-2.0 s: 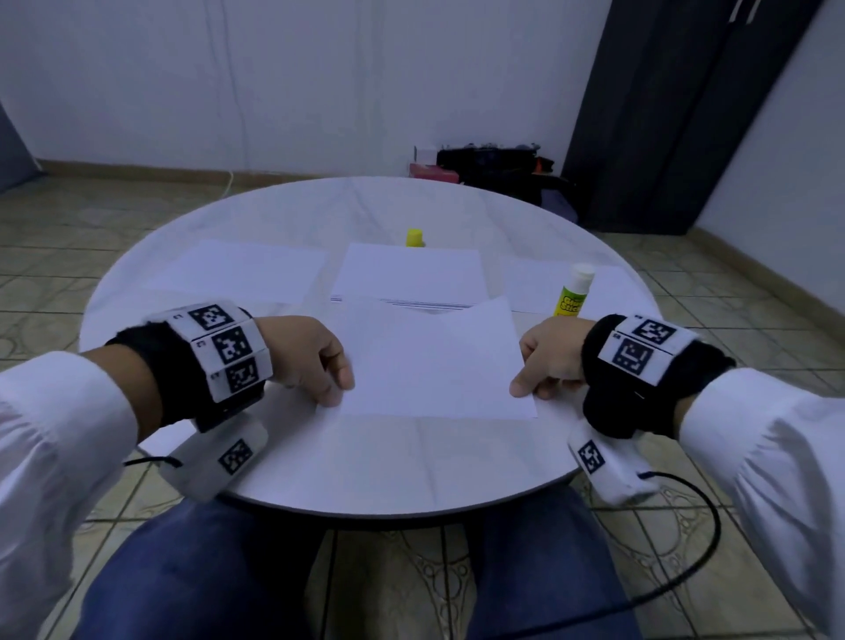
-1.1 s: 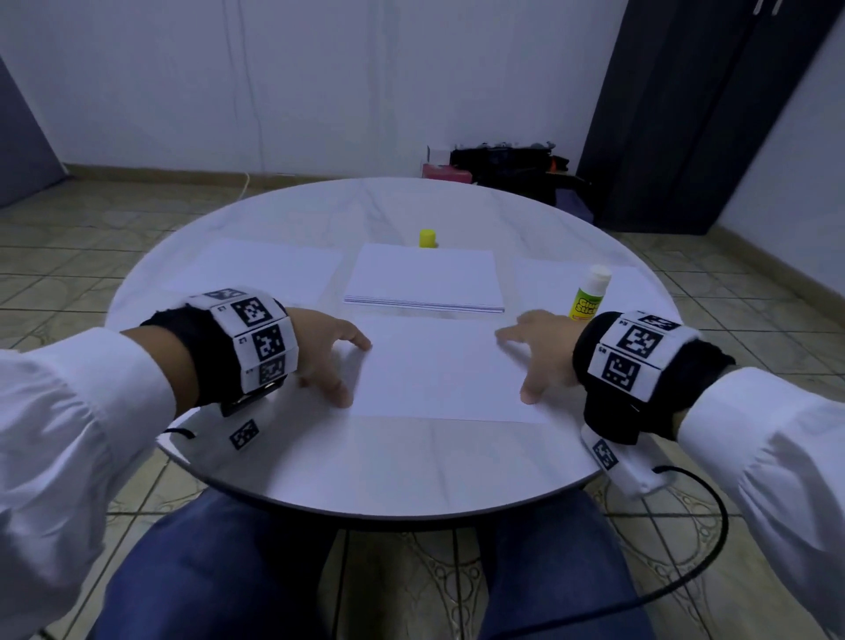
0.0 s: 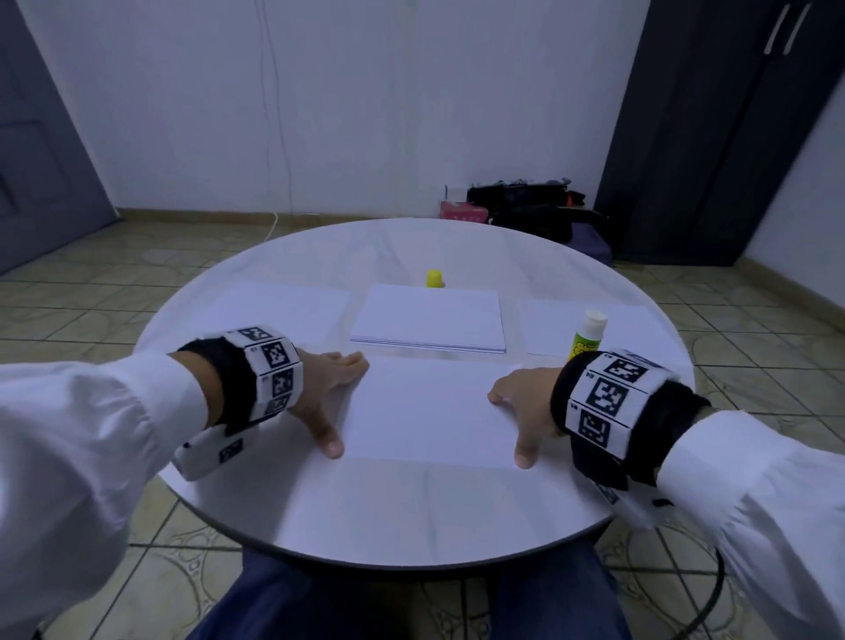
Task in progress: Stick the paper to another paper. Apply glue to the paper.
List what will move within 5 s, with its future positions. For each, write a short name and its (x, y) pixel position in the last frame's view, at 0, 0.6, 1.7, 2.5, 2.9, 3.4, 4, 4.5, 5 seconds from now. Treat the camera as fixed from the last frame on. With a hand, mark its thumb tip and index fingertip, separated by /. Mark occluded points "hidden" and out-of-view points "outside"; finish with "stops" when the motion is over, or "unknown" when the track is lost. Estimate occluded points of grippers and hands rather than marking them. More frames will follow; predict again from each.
white paper sheet: (428, 409) (383, 421) (434, 412) (429, 390) (422, 310) (429, 312) (428, 304) stops
left hand: (336, 448)/(364, 352) (338, 456)/(363, 355) (341, 464)/(363, 360) (339, 395)/(362, 379) (355, 314)/(363, 296) (381, 345)/(371, 299) (489, 342)/(476, 309) (567, 337)/(519, 283) (540, 312)/(540, 267)
right hand: (517, 460)/(491, 395) (348, 447)/(353, 389) (531, 472)/(508, 367) (506, 435)/(516, 396) (458, 324)/(483, 323) (471, 352)/(478, 334) (542, 421)/(566, 419) (632, 367)/(623, 347) (624, 372)/(628, 351)

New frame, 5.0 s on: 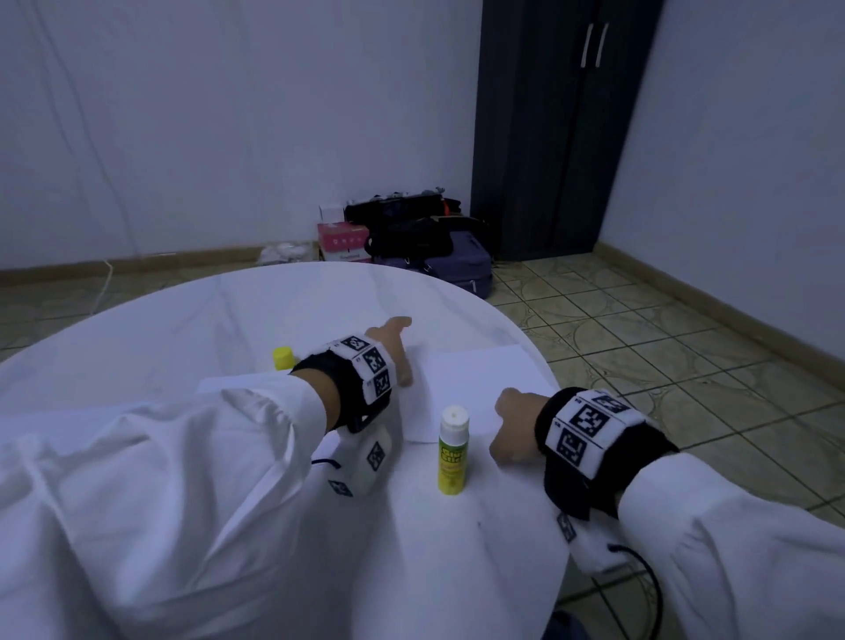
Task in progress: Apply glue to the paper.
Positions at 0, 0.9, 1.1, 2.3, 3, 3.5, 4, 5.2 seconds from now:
white paper sheet: (473, 392) (349, 561) (333, 570) (329, 564) stops
yellow-green glue stick: (453, 451) (357, 492) (315, 456) (397, 445) (189, 528) outside (409, 586) (448, 530)
left hand: (411, 382)/(405, 323) (237, 618)/(262, 543) outside/(243, 570) outside/(230, 539) outside/(216, 526) outside/(231, 551) outside/(219, 525) outside/(265, 524)
right hand: (503, 452)/(507, 416) (346, 497)/(378, 505) (311, 470)/(336, 444) (389, 434)/(410, 436) (172, 524)/(200, 517) outside (385, 590)/(416, 568) (427, 524)/(456, 519)

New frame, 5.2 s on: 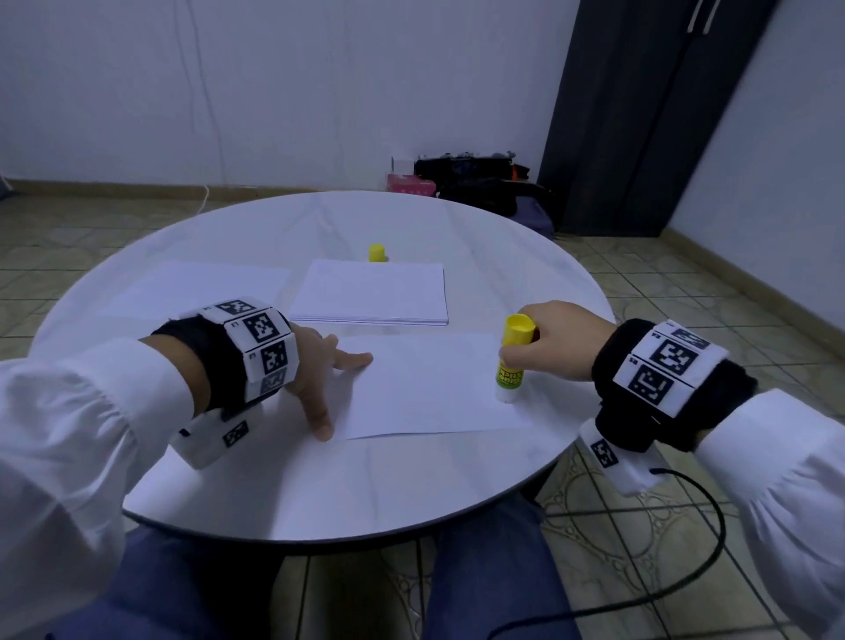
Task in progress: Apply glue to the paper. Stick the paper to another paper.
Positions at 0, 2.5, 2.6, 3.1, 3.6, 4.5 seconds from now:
white paper sheet: (201, 290) (186, 267) (188, 256) (336, 284) (362, 365) (359, 373)
yellow-green glue stick: (514, 358) (505, 298) stops
left hand: (322, 435)/(368, 350) (137, 273)/(116, 275) (130, 263)/(119, 270) (256, 301)/(242, 235) (282, 394)/(293, 377) (278, 389)/(284, 379)
right hand: (500, 349)/(522, 349) (243, 303)/(254, 305) (258, 280)/(269, 280) (419, 332)/(440, 322) (450, 414)/(462, 392) (448, 419)/(461, 404)

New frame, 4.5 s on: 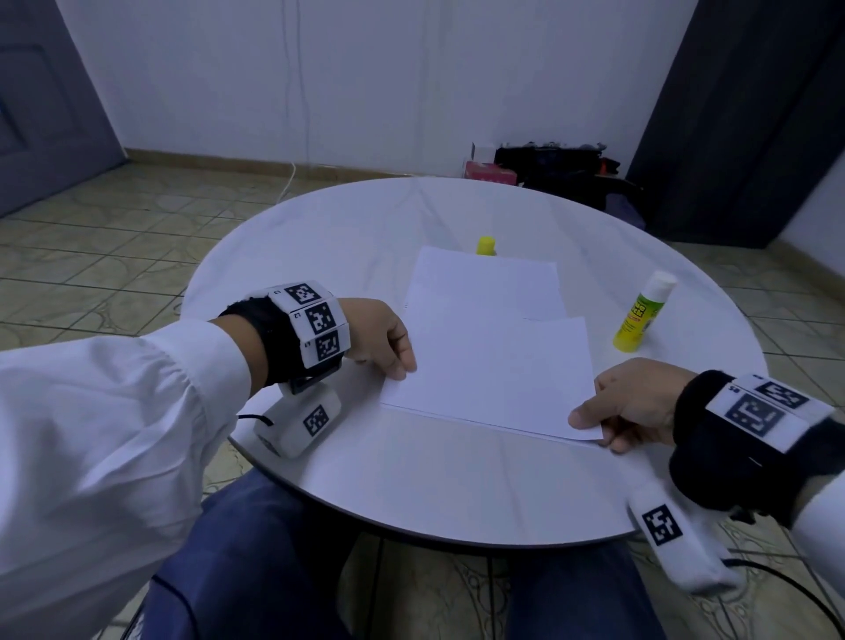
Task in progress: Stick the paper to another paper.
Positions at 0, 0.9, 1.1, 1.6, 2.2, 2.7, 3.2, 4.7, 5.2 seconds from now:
white paper sheet: (491, 372) (492, 372) (492, 372) (492, 369) (493, 369) (492, 377) (451, 374) (481, 379) (463, 373)
left hand: (404, 376)/(412, 368) (398, 387)/(410, 372) (398, 388)/(410, 374) (392, 387)/(407, 376) (390, 385)/(406, 376) (398, 393)/(416, 343) (393, 389)/(422, 316) (398, 416)/(433, 317) (399, 417)/(418, 309)
right hand: (579, 432)/(596, 418) (577, 434)/(586, 416) (581, 437)/(593, 420) (587, 422)/(599, 404) (586, 424)/(597, 400) (573, 417)/(581, 347) (438, 420)/(438, 334) (556, 444)/(487, 358) (484, 423)/(451, 333)

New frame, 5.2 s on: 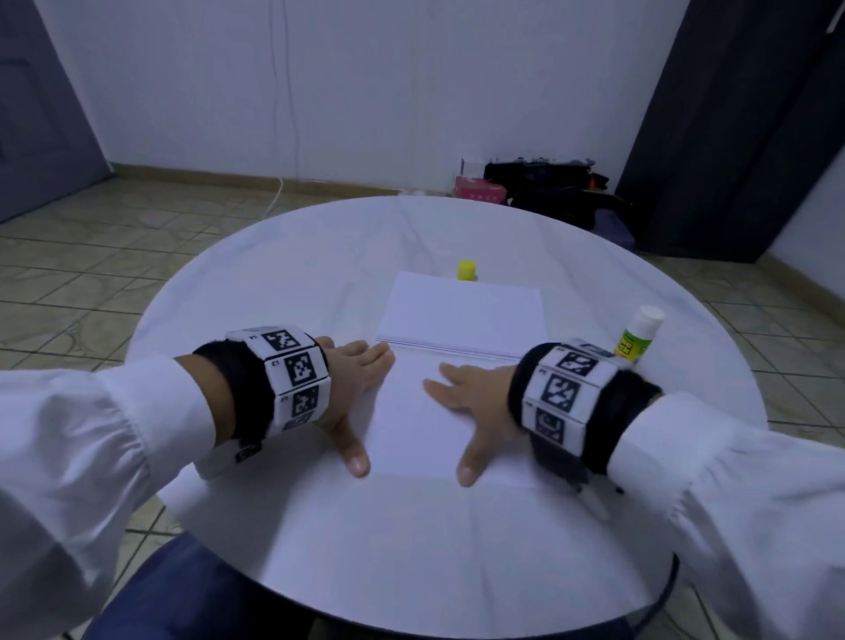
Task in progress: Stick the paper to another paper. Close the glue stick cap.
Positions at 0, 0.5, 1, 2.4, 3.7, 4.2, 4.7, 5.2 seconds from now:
white paper sheet: (436, 417) (456, 417) (454, 420) (470, 312) hidden hidden hidden hidden
yellow-green glue stick: (635, 339) (635, 339) (635, 339) (635, 339) (601, 337) (477, 262) (449, 266) (450, 257)
left hand: (363, 470)/(389, 344) (349, 475)/(382, 346) (391, 450)/(381, 336) (420, 347)/(400, 295) (621, 333)/(614, 338) (472, 244)/(483, 245) (440, 241)/(455, 240) (437, 232)/(457, 232)
right hand: (456, 477)/(424, 371) (558, 494)/(512, 365) (557, 499)/(518, 365) (509, 364)/(530, 351) (615, 361)/(595, 362) (505, 281)/(498, 295) (472, 276)/(473, 281) (464, 292)/(477, 276)

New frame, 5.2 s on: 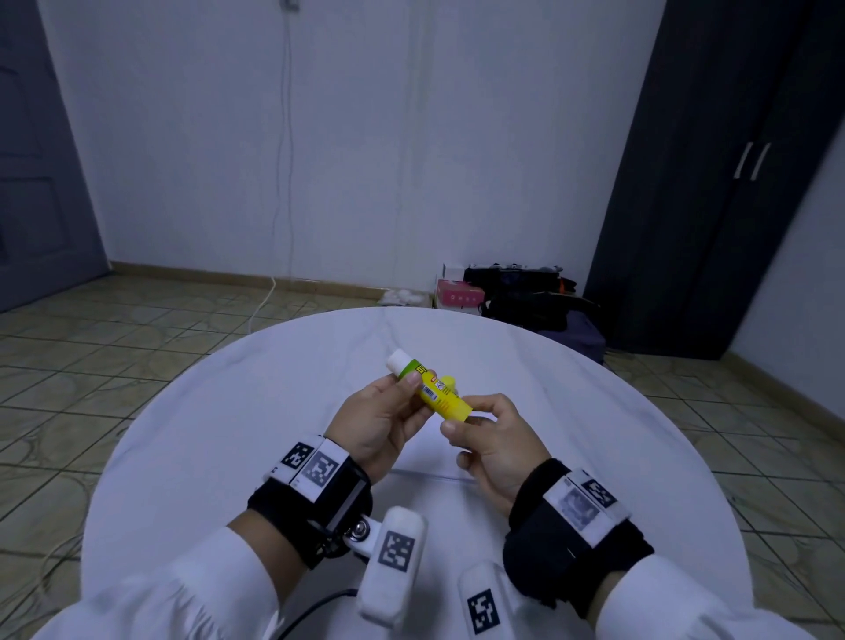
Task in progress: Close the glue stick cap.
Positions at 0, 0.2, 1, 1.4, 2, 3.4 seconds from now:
yellow-green glue stick: (429, 387) (428, 386) (411, 379) (404, 427) (433, 458) (454, 465)
yellow glue stick cap: (448, 383) (448, 383) (448, 383) (446, 386) (445, 384) (460, 431)
left hand: (417, 371)/(435, 373) (416, 369)/(433, 371) (400, 366)/(414, 370) (405, 418)/(412, 413) (445, 474)/(449, 448) (453, 421)/(469, 434)
right hand: (442, 424)/(454, 408) (467, 386)/(444, 422) (422, 422)/(442, 405) (441, 360)/(429, 352) (444, 390)/(436, 371) (455, 434)/(449, 417)

